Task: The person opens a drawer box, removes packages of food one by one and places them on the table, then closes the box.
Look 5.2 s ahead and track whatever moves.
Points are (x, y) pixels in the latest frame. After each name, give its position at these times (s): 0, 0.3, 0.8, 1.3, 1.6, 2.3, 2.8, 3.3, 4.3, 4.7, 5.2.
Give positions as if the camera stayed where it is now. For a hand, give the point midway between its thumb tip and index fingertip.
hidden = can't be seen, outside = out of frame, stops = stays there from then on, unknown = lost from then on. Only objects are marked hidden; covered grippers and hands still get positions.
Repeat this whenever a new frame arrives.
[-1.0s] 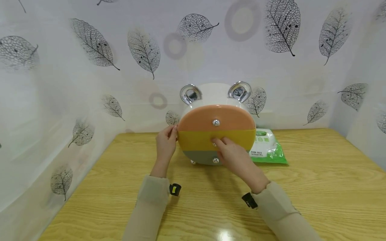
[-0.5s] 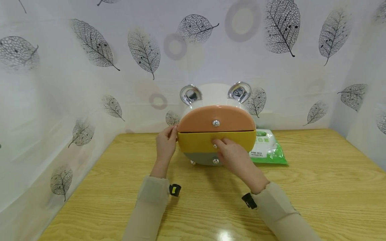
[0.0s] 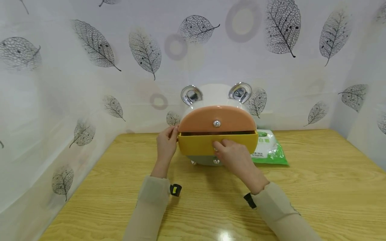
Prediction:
yellow drawer: (218, 143) (218, 145) (219, 151) (220, 156) (220, 158) (221, 161) (222, 164) stops
right hand: (214, 150) (217, 152) (220, 161) (222, 167) (221, 170) (221, 177) (221, 180) (222, 183) (223, 185) (225, 169) (230, 160)

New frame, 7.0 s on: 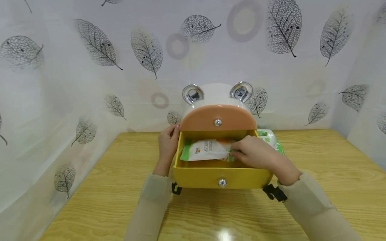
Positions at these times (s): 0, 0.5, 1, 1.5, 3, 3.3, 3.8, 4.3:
green and white corn starch bag: (217, 150) (218, 147) (221, 145) (225, 147) (287, 138) (306, 140) (319, 136) (315, 134)
right hand: (231, 158) (233, 146) (235, 141) (242, 140) (334, 124) (350, 120) (364, 120) (354, 124)

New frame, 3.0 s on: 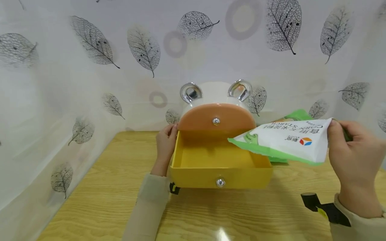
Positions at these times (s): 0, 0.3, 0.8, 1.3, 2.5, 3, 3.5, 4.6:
green and white corn starch bag: (286, 137) (305, 140) (318, 136) (315, 133) (320, 151) (317, 151) (302, 154) (301, 151)
right hand: (334, 123) (350, 119) (365, 119) (355, 123) (351, 147) (343, 148) (312, 157) (287, 162)

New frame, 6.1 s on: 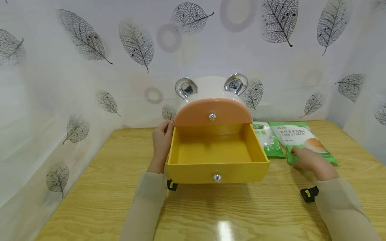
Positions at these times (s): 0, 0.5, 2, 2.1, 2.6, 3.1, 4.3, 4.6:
right hand: (293, 160) (295, 160) (283, 143) (280, 140) (263, 128) (261, 132) (223, 182) (223, 181)

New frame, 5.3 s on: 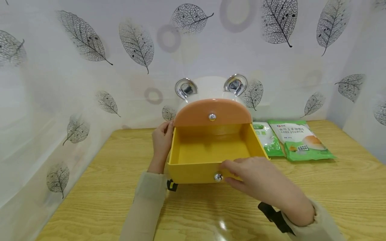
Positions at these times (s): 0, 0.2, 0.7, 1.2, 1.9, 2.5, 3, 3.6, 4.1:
yellow drawer: (218, 157) (218, 158) (218, 158) (218, 157) (216, 151) (215, 147) (214, 142) (214, 138) (213, 135)
right hand: (222, 178) (218, 181) (217, 185) (218, 179) (216, 167) (212, 160) (211, 155) (213, 152) (214, 153)

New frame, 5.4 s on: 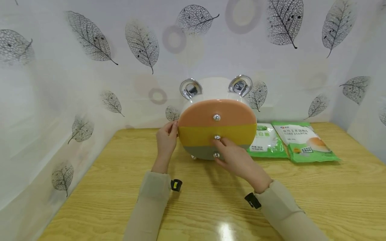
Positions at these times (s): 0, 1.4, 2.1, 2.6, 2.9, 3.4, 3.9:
gray-green drawer: (215, 153) (216, 153) (216, 154) (217, 158) (218, 162) (220, 167) (221, 170)
right hand: (212, 150) (215, 160) (215, 162) (216, 169) (217, 176) (218, 185) (219, 192)

